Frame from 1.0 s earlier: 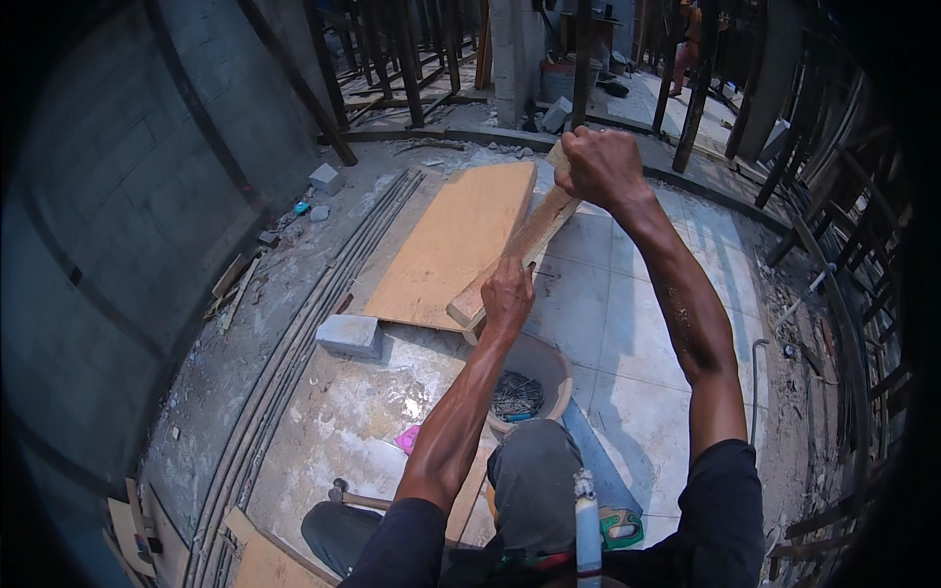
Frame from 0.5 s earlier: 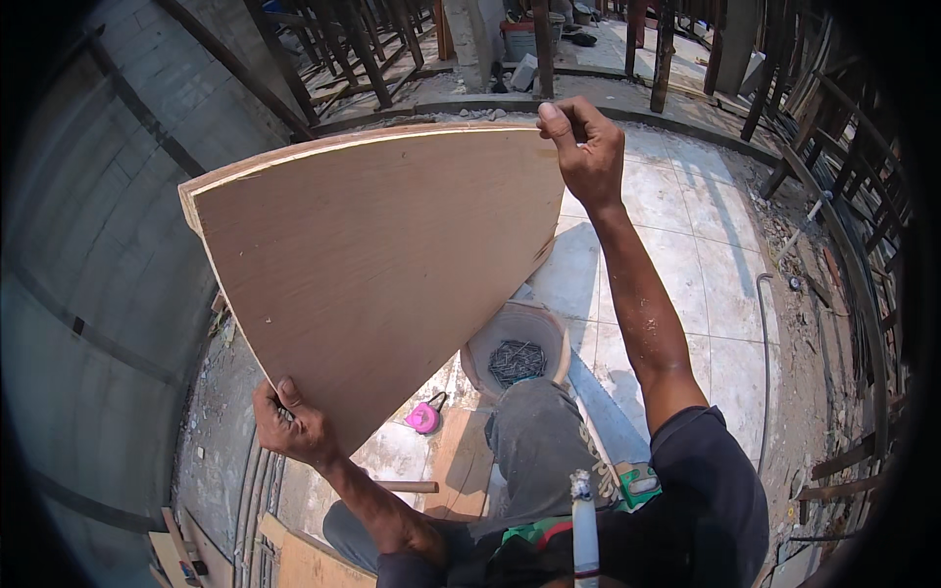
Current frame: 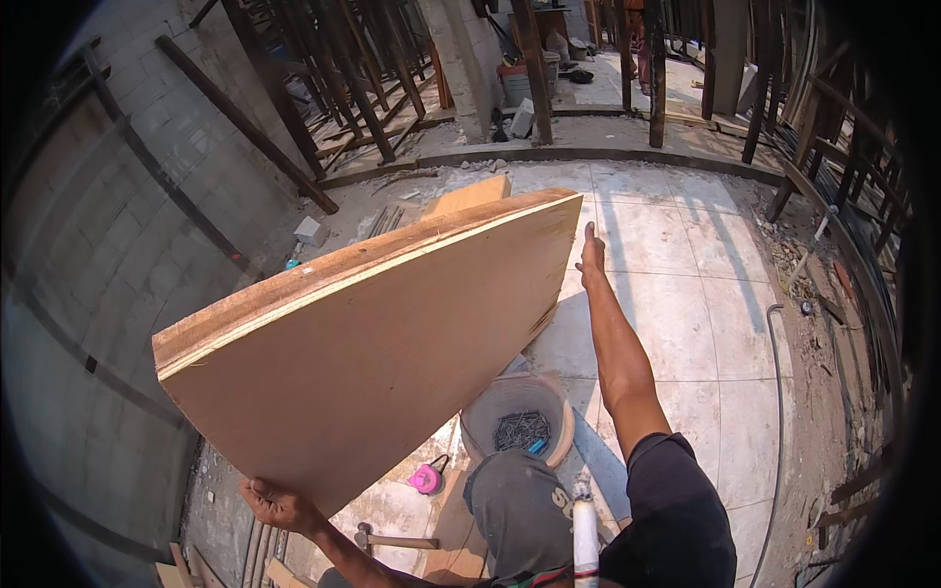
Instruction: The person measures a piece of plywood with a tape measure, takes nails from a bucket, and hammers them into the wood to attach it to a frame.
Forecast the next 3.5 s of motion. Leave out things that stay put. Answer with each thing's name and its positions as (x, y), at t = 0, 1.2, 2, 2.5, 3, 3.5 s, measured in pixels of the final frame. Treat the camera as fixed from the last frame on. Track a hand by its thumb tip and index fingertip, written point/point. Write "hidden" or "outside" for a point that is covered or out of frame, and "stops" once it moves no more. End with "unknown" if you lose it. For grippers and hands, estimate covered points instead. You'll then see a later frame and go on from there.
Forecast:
pinkish plywood panel with wooden frame: (375, 345) (358, 368) (331, 563) (333, 587) (358, 577) (333, 582)
left hand: (255, 480)/(275, 479) (197, 507)/(208, 496) outside outside outside outside
right hand: (595, 222)/(597, 233) (575, 172)/(571, 178) (308, 391)/(337, 379) (306, 479)/(324, 460) (431, 464)/(427, 446) (438, 472)/(450, 446)

